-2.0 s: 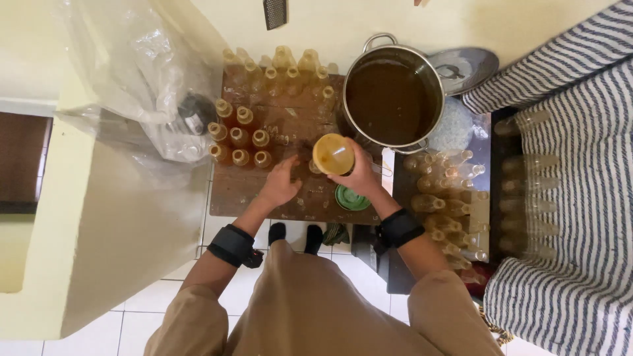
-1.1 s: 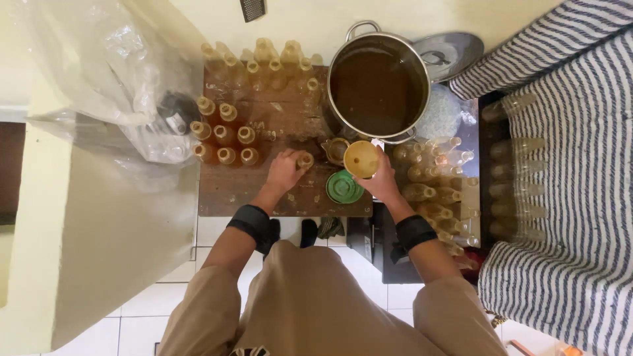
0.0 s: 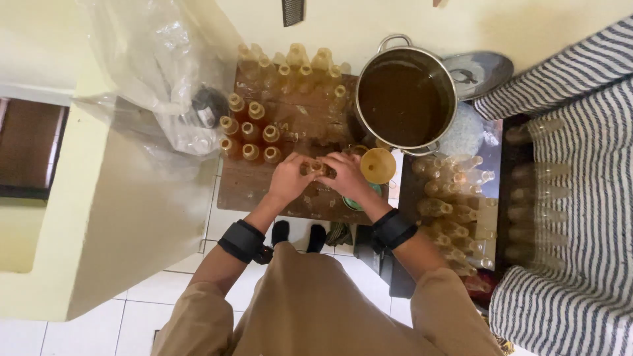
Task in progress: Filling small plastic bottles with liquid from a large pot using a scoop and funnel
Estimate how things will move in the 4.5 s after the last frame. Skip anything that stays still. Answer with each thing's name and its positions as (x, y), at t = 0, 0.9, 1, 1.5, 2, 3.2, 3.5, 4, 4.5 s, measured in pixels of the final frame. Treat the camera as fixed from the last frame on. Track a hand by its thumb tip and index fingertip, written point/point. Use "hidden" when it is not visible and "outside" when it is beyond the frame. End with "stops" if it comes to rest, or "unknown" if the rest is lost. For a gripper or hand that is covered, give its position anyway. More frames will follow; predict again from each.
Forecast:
small plastic bottle of amber liquid: (315, 168) (290, 111) (286, 113) stops
small clear plastic bottle: (284, 77) (284, 77) (284, 77) (284, 77) (284, 77) (310, 148) (312, 164) (312, 171) (323, 171)
left hand: (318, 173)/(311, 162) (253, 127)/(246, 114) (255, 125)/(249, 115) (255, 128)/(249, 120) (253, 127)/(251, 120) (305, 164)/(301, 129) (315, 176)/(314, 151) (316, 182)/(315, 159) (326, 181)/(327, 159)
right hand: (317, 180)/(320, 158) (285, 112)/(292, 98) (283, 113)/(289, 102) (275, 111)/(283, 102) (283, 76)/(290, 50) (313, 149)/(320, 135) (331, 164)/(343, 144) (372, 180)/(401, 157) (374, 176)/(398, 147)

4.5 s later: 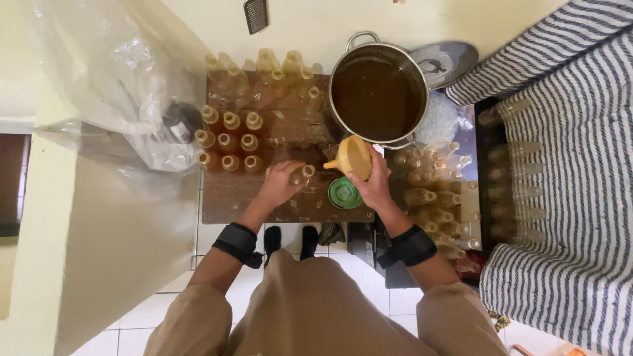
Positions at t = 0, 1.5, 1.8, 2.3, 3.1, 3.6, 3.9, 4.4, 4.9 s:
yellow plastic funnel: (352, 158) (306, 159) stops
small strainer with wire handle: hidden (344, 158) (350, 155) (326, 139) (302, 148) (303, 154) stops
clear plastic measuring scoop: (346, 157) (346, 157) (346, 157) (346, 157) (346, 159) (350, 160) (368, 169) (399, 107) (394, 107)
left hand: (304, 185)/(303, 163) (303, 183)/(296, 156) (288, 199)/(287, 179) (316, 195)/(320, 185) (284, 172)/(292, 172) (288, 184)/(284, 168) (284, 183)/(283, 168) stops
right hand: (350, 175)/(370, 144) (371, 182)/(372, 179) (379, 181)/(377, 179) (359, 179)/(354, 174) (369, 175)/(373, 166) (373, 170)/(368, 169) (397, 180)/(393, 182) (414, 135)/(413, 136) (386, 128)/(392, 125)

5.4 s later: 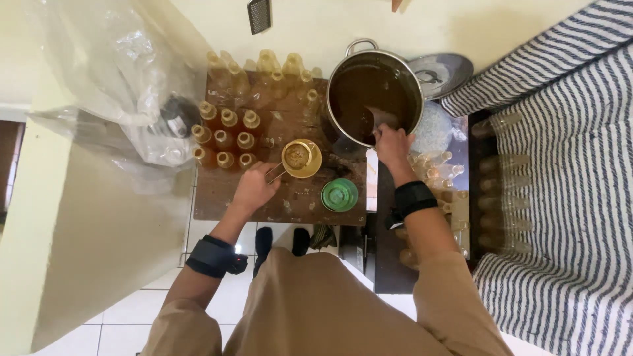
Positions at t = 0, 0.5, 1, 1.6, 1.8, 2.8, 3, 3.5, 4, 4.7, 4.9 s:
clear plastic measuring scoop: (381, 120) (363, 117) (375, 112) (386, 118) (373, 125) (379, 112) (391, 106) (382, 121) (376, 117) (398, 107) (395, 112)
right hand: (375, 133)/(380, 130) (377, 126)/(380, 126) (372, 135)/(378, 133) (378, 133)/(383, 130) (375, 134)/(378, 131) (376, 132)/(381, 129) (383, 128)/(388, 129) (375, 131)/(381, 129) (371, 126)/(376, 125) (387, 127)/(393, 124) (384, 130)/(389, 124)

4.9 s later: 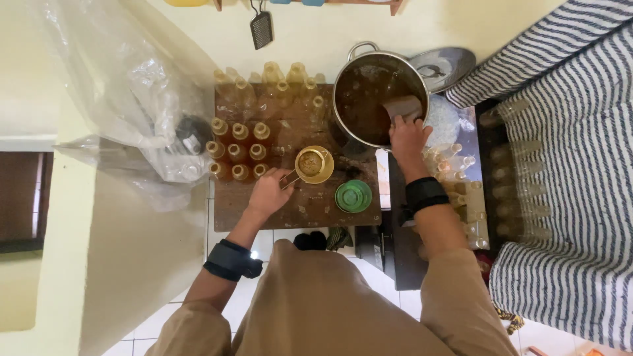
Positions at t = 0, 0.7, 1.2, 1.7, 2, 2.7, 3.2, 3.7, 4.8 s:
clear plastic measuring scoop: (402, 109) (366, 115) (372, 114) (374, 113) (379, 107) (377, 109) (380, 112) (377, 116) (356, 156)
right hand: (392, 128)/(397, 121) (389, 120)/(388, 127) (396, 118)/(393, 125) (400, 120)/(397, 128) (403, 123)/(398, 128) (394, 129)/(388, 136) (396, 133)/(390, 140) (396, 136)/(391, 142) (389, 160)/(385, 167)

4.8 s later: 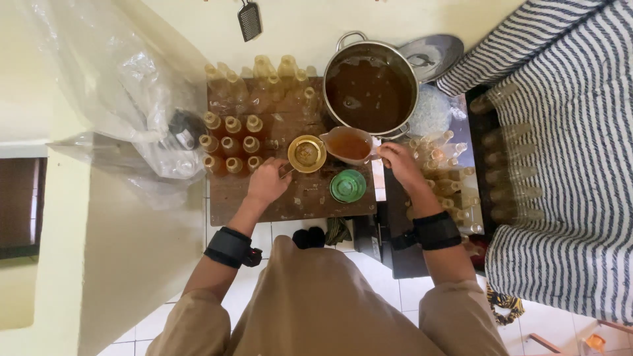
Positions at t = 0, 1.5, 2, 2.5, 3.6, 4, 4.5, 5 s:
clear plastic measuring scoop: (348, 145) (333, 148) (334, 146) (334, 147) (336, 145) (336, 144) (331, 141) (330, 143)
right hand: (381, 148)/(378, 156) (357, 149)/(360, 147) (356, 147)/(359, 145) (353, 147)/(360, 147) (345, 151)/(351, 147) (340, 154)/(348, 152) (334, 159)/(343, 160) (352, 144)/(358, 143)

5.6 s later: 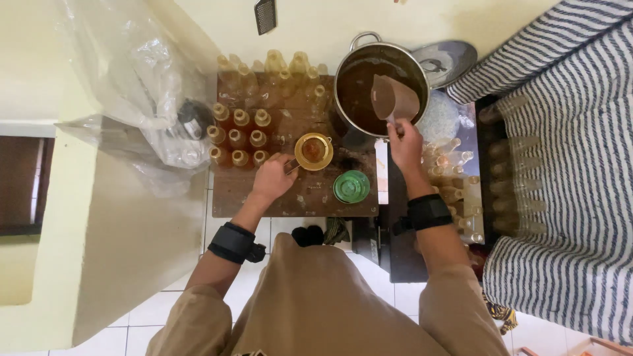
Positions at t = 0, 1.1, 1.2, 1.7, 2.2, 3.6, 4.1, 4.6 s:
clear plastic measuring scoop: (394, 98) (378, 104) (381, 102) (386, 102) (387, 103) (378, 103) (376, 106) (379, 118)
right hand: (390, 123)/(396, 122) (393, 116)/(394, 119) (395, 116)/(397, 117) (391, 118)/(396, 116) (390, 121)/(395, 119) (395, 124)/(388, 129) (391, 131)/(383, 136) (398, 139)/(393, 146)

